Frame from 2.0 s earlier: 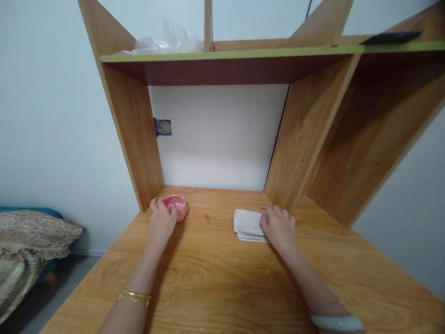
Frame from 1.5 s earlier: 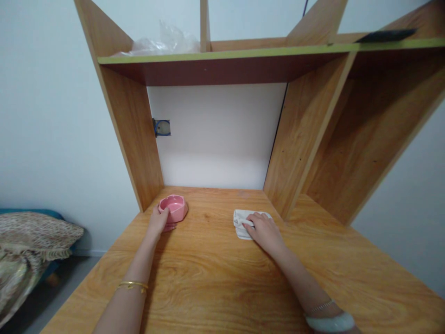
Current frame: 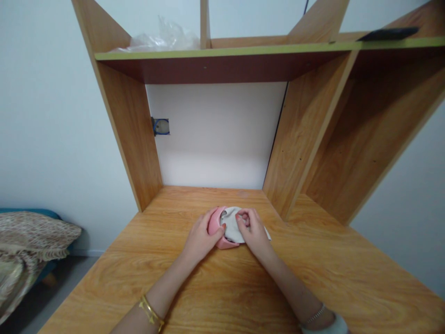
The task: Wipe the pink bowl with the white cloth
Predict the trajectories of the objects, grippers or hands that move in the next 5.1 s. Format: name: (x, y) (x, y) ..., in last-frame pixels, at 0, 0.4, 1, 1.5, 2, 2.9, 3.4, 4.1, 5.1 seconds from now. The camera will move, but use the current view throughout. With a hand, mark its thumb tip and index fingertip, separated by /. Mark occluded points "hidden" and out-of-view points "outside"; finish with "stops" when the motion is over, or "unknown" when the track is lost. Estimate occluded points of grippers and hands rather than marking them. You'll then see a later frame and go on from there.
pink faceted bowl: (221, 227) (224, 226) (228, 218) (227, 218) (228, 222) (230, 215) (227, 220) stops
white cloth: (235, 225) (237, 230) (239, 230) (241, 230) (245, 229) (242, 232) stops
left hand: (222, 228)/(219, 209) (225, 232)/(222, 209) (229, 230)/(212, 205) (234, 237)/(221, 217) (236, 242)/(225, 218) (236, 241)/(221, 214) (230, 242)/(222, 215) (225, 231)/(215, 207) (231, 238)/(217, 210)
right hand: (237, 218)/(236, 214) (235, 224)/(242, 205) (242, 220)/(249, 203) (235, 219)/(249, 203) (243, 217)/(255, 197) (239, 217)/(249, 199) (239, 219)/(252, 200) (243, 222)/(246, 202) (238, 219)/(250, 201)

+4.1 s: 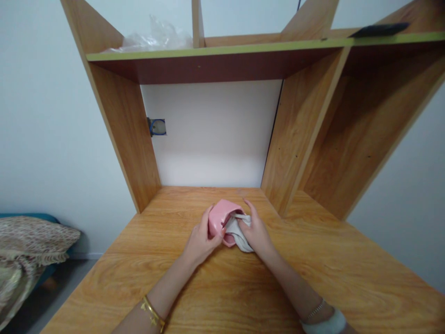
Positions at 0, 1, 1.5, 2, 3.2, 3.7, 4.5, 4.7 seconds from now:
pink faceted bowl: (224, 220) (225, 220) (226, 220) (231, 210) (230, 212) (228, 214) (225, 220) (225, 219)
left hand: (223, 230)/(213, 206) (230, 237)/(215, 209) (229, 235)/(218, 210) (233, 235)/(213, 206) (230, 233)/(208, 202) (232, 238)/(219, 213) (227, 239)/(217, 212) (228, 235)/(216, 209)

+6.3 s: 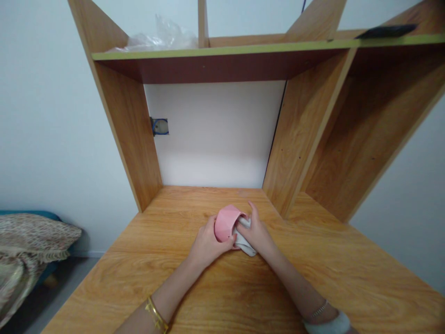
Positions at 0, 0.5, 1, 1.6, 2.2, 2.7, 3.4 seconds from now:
pink faceted bowl: (228, 224) (228, 224) (231, 215) (227, 221) (231, 214) (228, 220) (233, 211)
left hand: (233, 238)/(224, 220) (232, 238)/(225, 217) (238, 240)/(222, 213) (232, 239)/(222, 213) (236, 236)/(223, 216) (234, 238)/(222, 219) (233, 235)/(217, 208)

